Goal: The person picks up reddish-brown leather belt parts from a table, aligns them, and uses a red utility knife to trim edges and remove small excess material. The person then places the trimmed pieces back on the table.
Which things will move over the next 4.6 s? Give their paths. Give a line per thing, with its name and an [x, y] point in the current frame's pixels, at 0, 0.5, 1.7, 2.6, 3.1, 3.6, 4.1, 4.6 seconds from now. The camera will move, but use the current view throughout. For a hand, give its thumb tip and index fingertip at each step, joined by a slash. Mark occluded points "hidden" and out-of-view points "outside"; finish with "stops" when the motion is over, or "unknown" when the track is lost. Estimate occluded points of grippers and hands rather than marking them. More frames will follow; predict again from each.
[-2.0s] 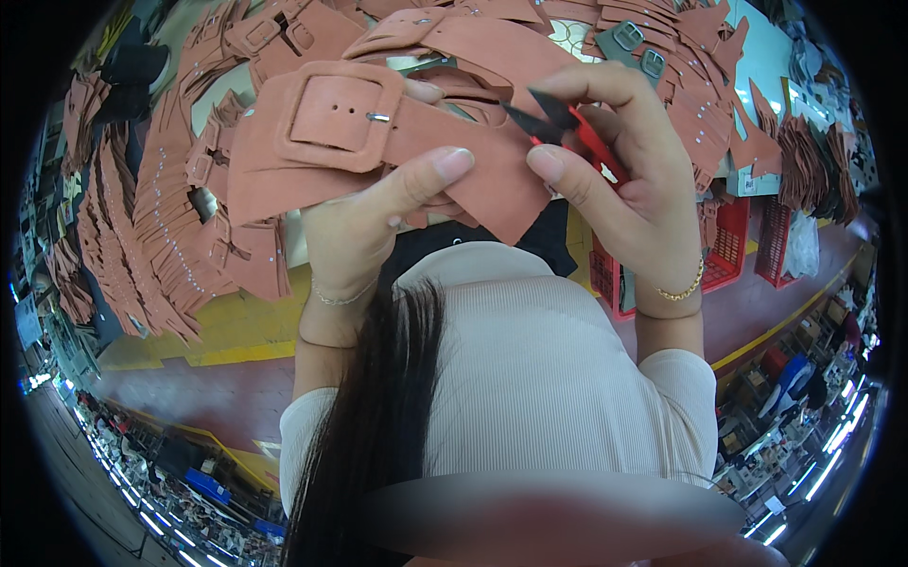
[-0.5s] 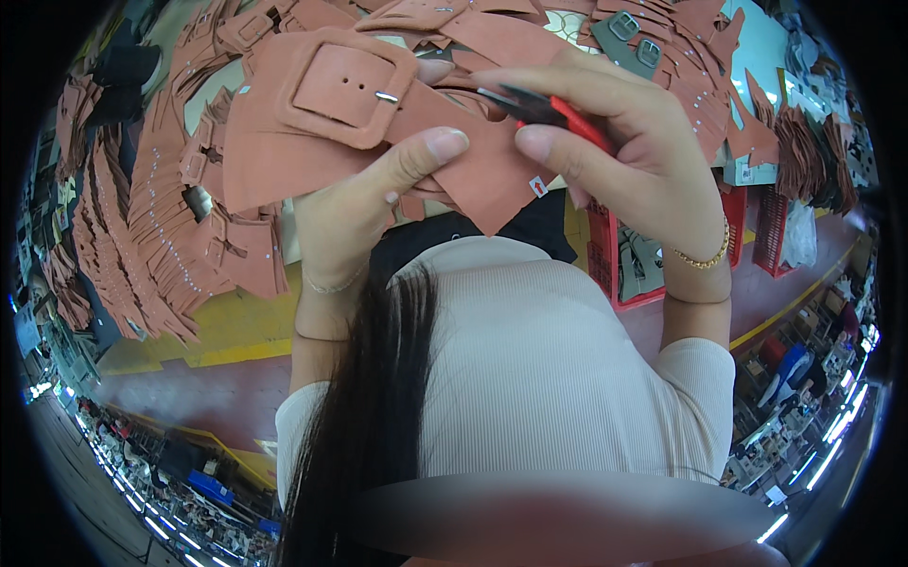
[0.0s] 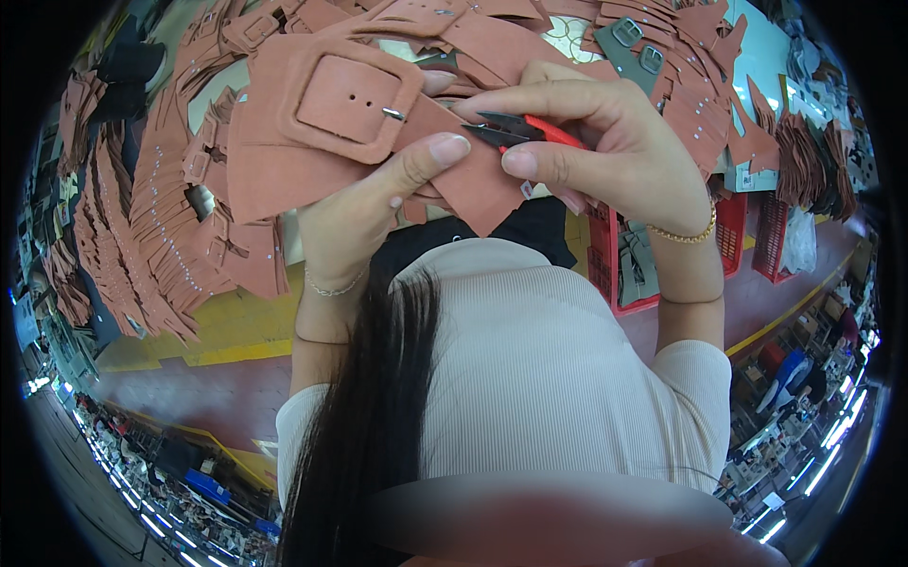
red thread snips with black blades: [532, 135] [537, 149] [589, 90] [539, 155] [543, 154] [532, 140] [534, 131] [540, 130]
left hand: [458, 134]/[423, 68] [475, 165]/[453, 99] [451, 161]/[414, 76] [461, 162]/[417, 80] [470, 156]/[428, 80] [447, 136]/[414, 75] [470, 135]/[414, 63] [471, 126]/[421, 67]
right hand: [507, 166]/[467, 117] [538, 177]/[484, 136] [555, 114]/[523, 67] [523, 174]/[485, 129] [531, 176]/[489, 124] [518, 161]/[483, 107] [518, 146]/[483, 92] [523, 146]/[488, 91]

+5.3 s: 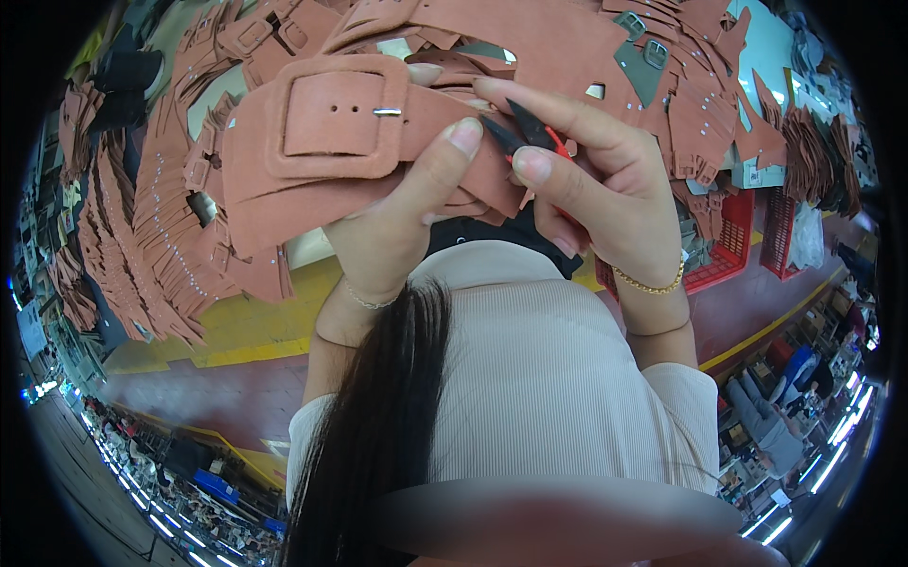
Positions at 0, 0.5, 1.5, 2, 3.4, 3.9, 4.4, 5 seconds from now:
reddish-brown leather piece with buckles: [428, 113] [426, 109] [457, 120] [488, 145] [479, 152] stops
red thread snips with black blades: [536, 142] [537, 140] [664, 89] hidden hidden hidden hidden hidden
red pen: hidden hidden hidden [666, 141] [520, 158] stops
left hand: [471, 141]/[408, 68] [466, 129]/[396, 58] [460, 150]/[444, 88] [472, 156]/[470, 130] [459, 159]/[455, 143] stops
right hand: [525, 162]/[487, 98] [521, 156]/[486, 92] [668, 76]/[683, 23] [664, 152]/[620, 87] [488, 147]/[505, 160] stops

